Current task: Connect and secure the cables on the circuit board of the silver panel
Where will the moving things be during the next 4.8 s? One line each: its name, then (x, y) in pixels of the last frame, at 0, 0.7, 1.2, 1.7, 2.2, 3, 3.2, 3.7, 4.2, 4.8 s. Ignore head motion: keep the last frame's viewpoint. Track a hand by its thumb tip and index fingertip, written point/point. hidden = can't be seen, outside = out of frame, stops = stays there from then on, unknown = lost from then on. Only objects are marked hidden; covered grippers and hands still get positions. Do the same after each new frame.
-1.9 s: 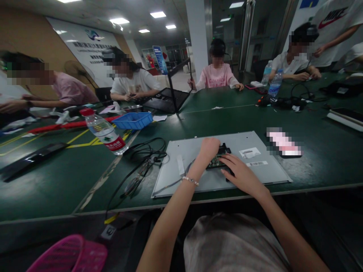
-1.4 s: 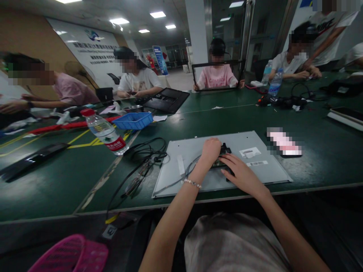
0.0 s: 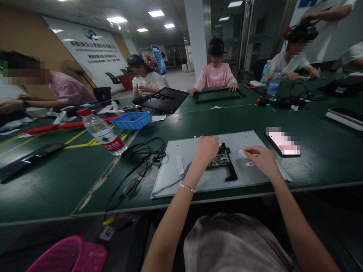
long white tape strip: (180, 165) (180, 165) (180, 165) (180, 165) (179, 164) (178, 164) (180, 165) (188, 168) (189, 165) (186, 169)
short white tape piece: (242, 153) hidden hidden hidden (231, 159) stops
grey cable bundle: (181, 179) (181, 179) (181, 179) (181, 179) (181, 179) (181, 179) (181, 179) (181, 180) (182, 182) (191, 164)
left hand: (217, 142)/(217, 145) (232, 163)/(234, 159) (231, 163)/(232, 160) (230, 163)/(232, 161) (195, 163)/(197, 155) (179, 171)/(183, 170) (184, 173)/(187, 170) (191, 179)/(195, 175) (186, 181)/(186, 172) (186, 181)/(190, 171)
right hand: (246, 153)/(243, 152) (234, 157)/(230, 158) (237, 163)/(231, 159) (236, 164)/(230, 160) (238, 163)/(233, 157) (234, 164)/(226, 160) (214, 173)/(204, 163) (196, 180)/(184, 171) (198, 172)/(191, 173) (193, 178)/(188, 180)

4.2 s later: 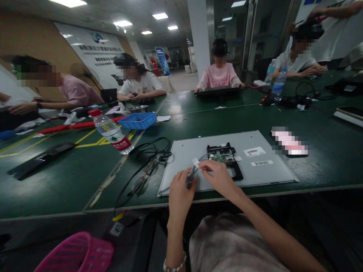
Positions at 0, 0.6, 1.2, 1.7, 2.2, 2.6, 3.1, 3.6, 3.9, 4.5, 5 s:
long white tape strip: (196, 163) (193, 167) (196, 171) (196, 171) (198, 170) (195, 165) (188, 159) (191, 164) (188, 162) stops
short white tape piece: (238, 159) (238, 159) (238, 159) (238, 159) (238, 159) (238, 159) (238, 158) (237, 157) (247, 152) (244, 158) (244, 158)
grey cable bundle: (190, 179) (199, 162) (200, 162) (193, 174) (187, 178) stops
left hand: (193, 179)/(193, 170) (193, 179)/(197, 170) (194, 173)/(196, 165) (194, 172)/(195, 164) (204, 181)/(204, 170) (199, 178)/(203, 177) (189, 168)/(193, 167) (196, 161)/(196, 158) (219, 147)/(221, 145) (219, 139)/(220, 141) (220, 141)/(217, 141)
right hand: (205, 171)/(198, 171) (200, 177)/(195, 178) (200, 203)/(197, 182) (206, 202)/(200, 184) (243, 164)/(236, 157) (245, 162)/(240, 156) (245, 157)/(240, 156) (243, 157)/(238, 158) (250, 160)/(245, 156) (248, 167)/(242, 161) (246, 167)/(242, 161)

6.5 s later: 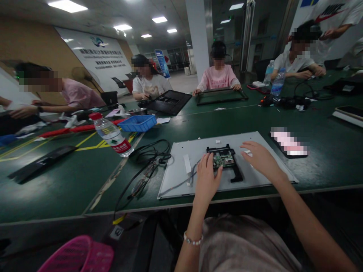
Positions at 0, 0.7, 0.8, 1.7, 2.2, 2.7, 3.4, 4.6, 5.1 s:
long white tape strip: (188, 165) (188, 165) (188, 165) (188, 165) (188, 165) (188, 165) (188, 165) (188, 165) (185, 149)
short white tape piece: (247, 156) hidden hidden hidden (247, 156) (247, 156) (239, 160) (237, 159) (234, 157)
grey cable bundle: (188, 180) (188, 180) (188, 180) (188, 180) (188, 180) (188, 180) (188, 180) (190, 172) (186, 169)
right hand: (242, 152)/(239, 148) (218, 141)/(217, 141) (217, 142)/(215, 143) (220, 148)/(217, 146) (252, 157)/(247, 153) (251, 156)/(247, 154) (239, 158)/(236, 159) stops

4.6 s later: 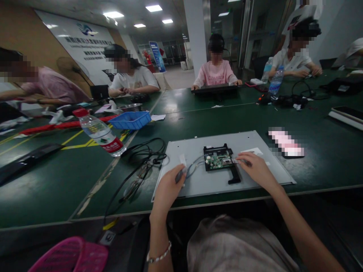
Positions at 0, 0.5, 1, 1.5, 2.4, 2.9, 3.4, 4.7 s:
long white tape strip: (183, 161) (181, 156) (179, 159) (183, 165) (190, 175) (187, 170) (185, 166) hidden
small white tape piece: (220, 145) (220, 145) (220, 145) (220, 145) (220, 145) (220, 145) (220, 145) (214, 141)
grey cable bundle: (186, 176) (182, 176) (188, 166) (191, 166) (191, 170) stops
left hand: (185, 174)/(186, 167) (186, 178)/(186, 167) (184, 173)/(188, 168) (191, 174)/(191, 165) (196, 176)/(189, 161) (185, 171)/(189, 167) (190, 163)/(191, 157) (213, 143)/(212, 141)
right hand: (240, 162)/(235, 160) (238, 161)/(233, 159) (238, 162)/(232, 160) (240, 162)/(234, 160) (241, 162)/(237, 157) (244, 160)/(240, 158) (243, 159)/(238, 159) (247, 171)/(240, 165)

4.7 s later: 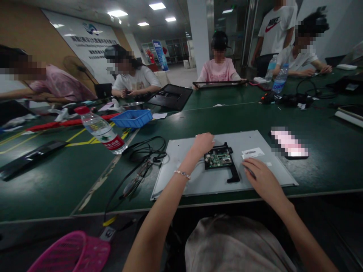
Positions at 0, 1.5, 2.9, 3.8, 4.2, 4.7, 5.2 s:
small white tape piece: (214, 141) (207, 148) stops
left hand: (213, 142)/(212, 141) (219, 167)/(210, 149) (217, 166)/(209, 151) (217, 167)/(209, 152) (217, 167)/(210, 151) (216, 167)/(210, 151) (218, 167)/(216, 153)
right hand: (247, 171)/(240, 165) (238, 155)/(233, 149) (210, 145)/(212, 147) (209, 148)/(208, 147) (232, 145)/(230, 142) (246, 156)/(242, 152) (246, 155)/(244, 156)

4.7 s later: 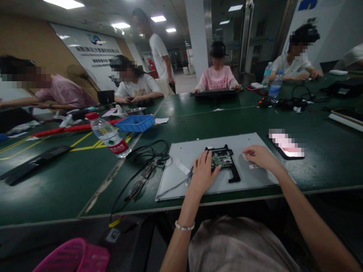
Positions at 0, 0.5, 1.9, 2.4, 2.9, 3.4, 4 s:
short white tape piece: (246, 156) (244, 158) (235, 158) (236, 160) stops
left hand: (218, 167)/(212, 152) (220, 167)/(218, 154) (238, 170)/(238, 162) (204, 166)/(206, 158) (181, 174)/(183, 162) (178, 175)/(181, 162) (183, 173)/(186, 164)
right hand: (246, 156)/(242, 153) (246, 155)/(244, 156) (238, 161)/(233, 159) (241, 160)/(235, 158) (194, 171)/(189, 171) (188, 174)/(189, 173) (197, 174)/(195, 176)

